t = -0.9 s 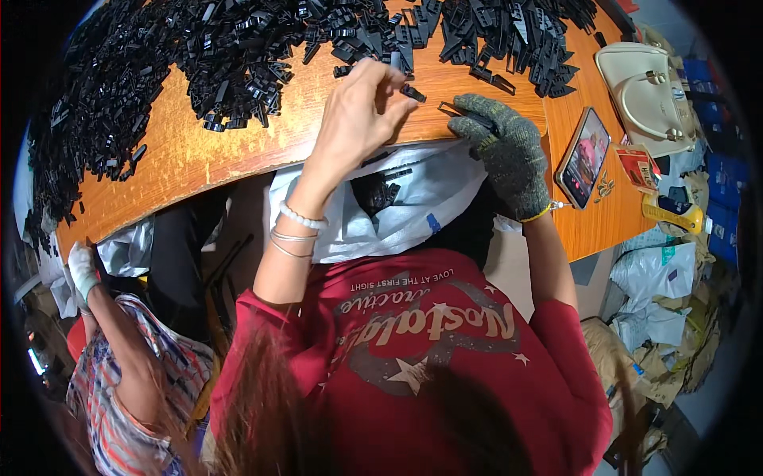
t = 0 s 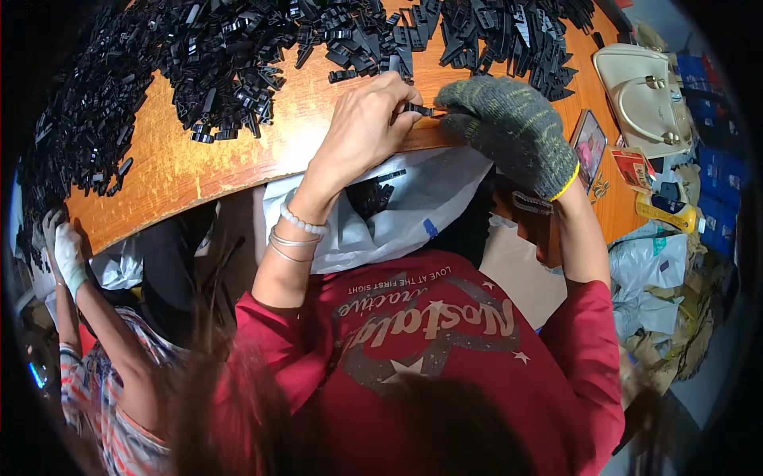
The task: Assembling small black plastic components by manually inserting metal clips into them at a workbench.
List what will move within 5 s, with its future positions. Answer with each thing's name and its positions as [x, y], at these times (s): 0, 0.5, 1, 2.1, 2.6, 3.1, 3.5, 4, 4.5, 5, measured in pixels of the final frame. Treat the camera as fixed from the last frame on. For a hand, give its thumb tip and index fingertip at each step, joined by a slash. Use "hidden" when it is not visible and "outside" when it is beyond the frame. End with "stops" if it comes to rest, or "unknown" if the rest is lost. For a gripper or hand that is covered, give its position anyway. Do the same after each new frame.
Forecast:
small black plastic clip: [418, 109] [420, 111] hidden [413, 162] hidden hidden hidden hidden hidden hidden
long black plastic piece with metal loop: [446, 113] [444, 113] hidden [438, 162] hidden hidden hidden hidden hidden hidden
long black plastic piece with metal loop: [496, 84] [496, 84] [496, 84] [496, 84] [496, 84] [496, 87] [478, 96] [456, 100] [472, 121] [468, 120]
small black plastic clip: hidden hidden hidden hidden hidden hidden hidden hidden [391, 86] [372, 82]
left hand: [414, 115]/[411, 102] [415, 119]/[417, 105] [406, 119]/[401, 109] [392, 155]/[409, 149] [421, 131]/[406, 127] [473, 87]/[479, 79] [463, 101]/[461, 89] [388, 94]/[399, 61] [382, 99]/[384, 85] [374, 93]/[368, 79]
right hand: [460, 118]/[452, 100] [457, 124]/[450, 100] [435, 142]/[432, 123] [450, 177]/[438, 140] [415, 212]/[412, 189] [457, 185]/[450, 170] [486, 141]/[490, 108] [462, 133]/[445, 106] [470, 138]/[454, 122] [462, 139]/[444, 120]

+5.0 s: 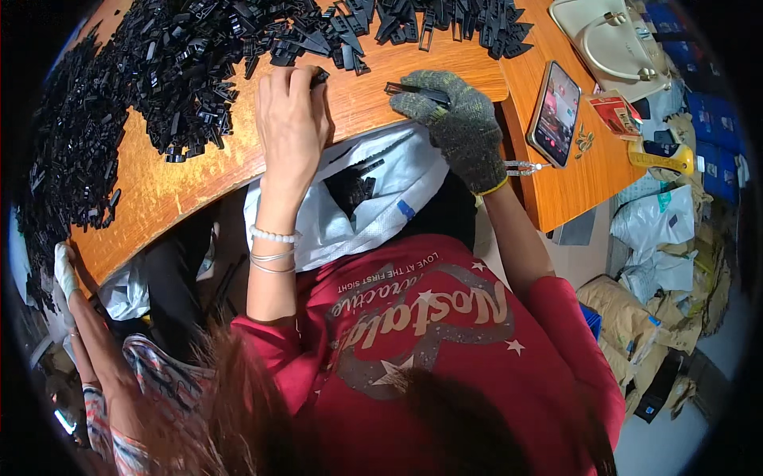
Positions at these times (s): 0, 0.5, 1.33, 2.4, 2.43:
long black plastic piece with metal loop: [417, 92] [414, 92] [393, 103] [428, 109] [425, 113]
small black plastic clip: [318, 77] [325, 88] [376, 107] [384, 116] [384, 121]
left hand: [322, 88]/[314, 76] [325, 100]/[316, 88] [370, 115]/[368, 101] [366, 120]/[368, 108] [366, 118]/[373, 107]
right hand: [420, 114]/[396, 98] [419, 114]/[395, 101] [412, 112]/[405, 91] [438, 117]/[427, 92] [441, 119]/[429, 94]

